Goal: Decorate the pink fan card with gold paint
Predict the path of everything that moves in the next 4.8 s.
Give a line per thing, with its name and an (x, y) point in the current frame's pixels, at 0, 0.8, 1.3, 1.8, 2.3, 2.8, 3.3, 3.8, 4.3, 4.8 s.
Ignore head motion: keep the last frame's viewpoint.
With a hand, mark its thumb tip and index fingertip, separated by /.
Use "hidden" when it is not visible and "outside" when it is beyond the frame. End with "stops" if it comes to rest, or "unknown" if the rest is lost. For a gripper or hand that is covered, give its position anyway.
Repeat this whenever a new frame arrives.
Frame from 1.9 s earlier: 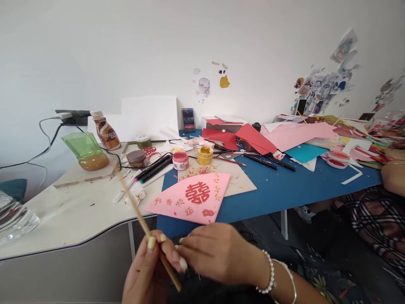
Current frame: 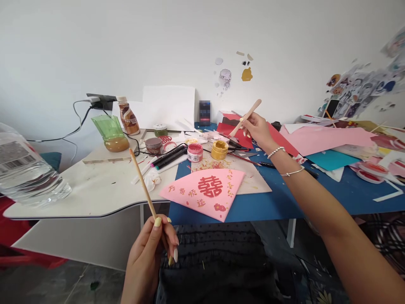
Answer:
long thin bamboo stick: (149, 202) (140, 199) (160, 199) (173, 200) (172, 197) (162, 204) (162, 203) (163, 199) stops
flat wooden craft stick: (246, 117) (224, 131) (234, 126) (243, 149) (246, 153) (262, 157) (248, 162) (232, 156) stops
left hand: (164, 220)/(169, 222) (158, 218)/(163, 221) (173, 215)/(177, 233) (201, 211)/(187, 221) (202, 206)/(187, 216) (198, 216)/(182, 227) stops
right hand: (241, 120)/(242, 122) (223, 132)/(221, 131) (230, 128)/(228, 128) (241, 141)/(248, 148) (246, 140)/(250, 154) (257, 155)/(256, 156) (243, 161)/(238, 164) (224, 162)/(221, 168) stops

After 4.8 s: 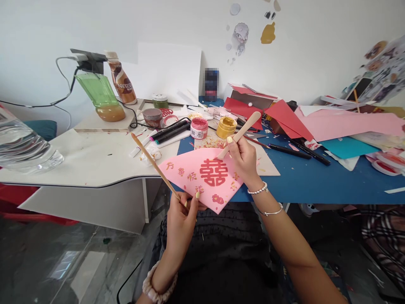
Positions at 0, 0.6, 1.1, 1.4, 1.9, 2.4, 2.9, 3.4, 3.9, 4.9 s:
flat wooden craft stick: (240, 134) (240, 134) (244, 134) (246, 139) (250, 139) (251, 141) (246, 144) stops
right hand: (230, 141)/(227, 147) (231, 141)/(229, 149) (231, 142)/(230, 143) (233, 140)/(231, 140) (239, 139)/(234, 140) (238, 138)/(240, 147) (230, 144)/(233, 153) stops

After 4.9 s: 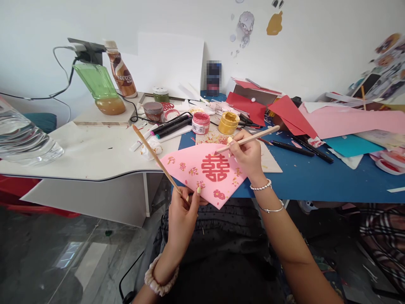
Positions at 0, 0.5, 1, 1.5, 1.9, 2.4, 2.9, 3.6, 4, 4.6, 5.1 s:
flat wooden craft stick: (249, 139) (251, 139) (252, 139) (250, 139) (250, 139) (249, 139) (259, 139) (274, 131) (277, 132) (250, 140) (246, 141)
right hand: (230, 140)/(234, 149) (232, 140)/(235, 149) (233, 139)/(236, 149) (232, 140)/(235, 149) (232, 140)/(235, 150) (232, 140)/(235, 150) (241, 136)/(243, 145) (264, 123)/(260, 133) (263, 123)/(257, 132) (236, 134)/(234, 148) (233, 136)/(230, 149)

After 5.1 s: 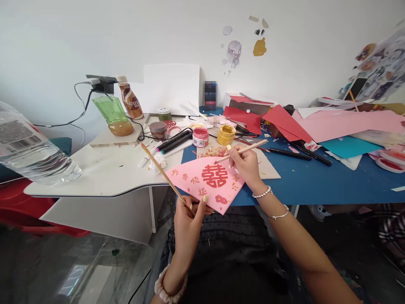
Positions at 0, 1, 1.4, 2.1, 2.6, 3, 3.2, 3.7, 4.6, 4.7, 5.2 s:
long thin bamboo stick: (170, 182) (170, 182) (170, 182) (169, 181) (169, 176) (180, 174) (201, 181) (211, 187) (212, 187) (212, 187) (201, 187)
flat wooden craft stick: (242, 151) (240, 152) (241, 151) (242, 150) (250, 152) (273, 157) (274, 161) (270, 163) (269, 161) (269, 161) (260, 168)
pink fan-shaped card: (210, 182) (210, 182) (210, 181) (210, 181) (214, 177) stops
left hand: (205, 199)/(190, 207) (205, 199)/(191, 208) (206, 199)/(191, 206) (206, 199)/(191, 207) (206, 193)/(188, 200) (194, 189)/(196, 209) (200, 201)/(202, 223) (202, 213)/(211, 236) (202, 214)/(210, 240) (202, 214)/(210, 240) (198, 208)/(207, 230)
right hand: (229, 148)/(228, 159) (227, 149)/(230, 162) (229, 149)/(230, 160) (230, 148)/(232, 160) (236, 148)/(235, 153) (262, 150)/(255, 151) (269, 153)/(264, 152) (272, 156)/(267, 161) (271, 153)/(266, 161) (271, 152)/(266, 161) (253, 165)/(253, 161)

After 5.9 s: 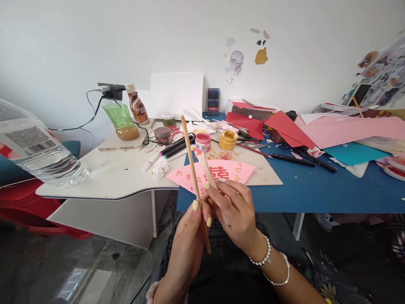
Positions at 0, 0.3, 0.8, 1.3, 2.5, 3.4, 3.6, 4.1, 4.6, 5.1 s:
long thin bamboo stick: (195, 182) (196, 181) (204, 180) (257, 199) (279, 166) (291, 162) (285, 151) (277, 152) (275, 151) (279, 150)
flat wooden craft stick: (211, 182) (205, 181) (192, 185) (185, 191) (194, 193) (193, 203) stops
pink fan-shaped card: (213, 173) (213, 173) (213, 173) (213, 173) (213, 181) (211, 184) stops
left hand: (199, 202)/(206, 224) (201, 200)/(207, 220) (203, 204)/(208, 222) (197, 208)/(196, 211) (212, 202)/(203, 215) (210, 209)/(201, 224) stops
right hand: (215, 200)/(207, 188) (210, 208)/(206, 186) (222, 209)/(214, 191) (248, 174)/(246, 170) (265, 159)/(261, 163) (247, 161)/(244, 165) (247, 155)/(243, 162) stops

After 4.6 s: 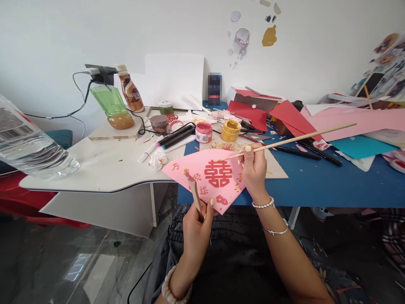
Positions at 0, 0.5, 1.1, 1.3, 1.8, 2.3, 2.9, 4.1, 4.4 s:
long thin bamboo stick: (286, 142) (290, 141) (289, 141) (286, 142) (287, 142) (289, 142) (289, 143) (294, 143) (294, 143)

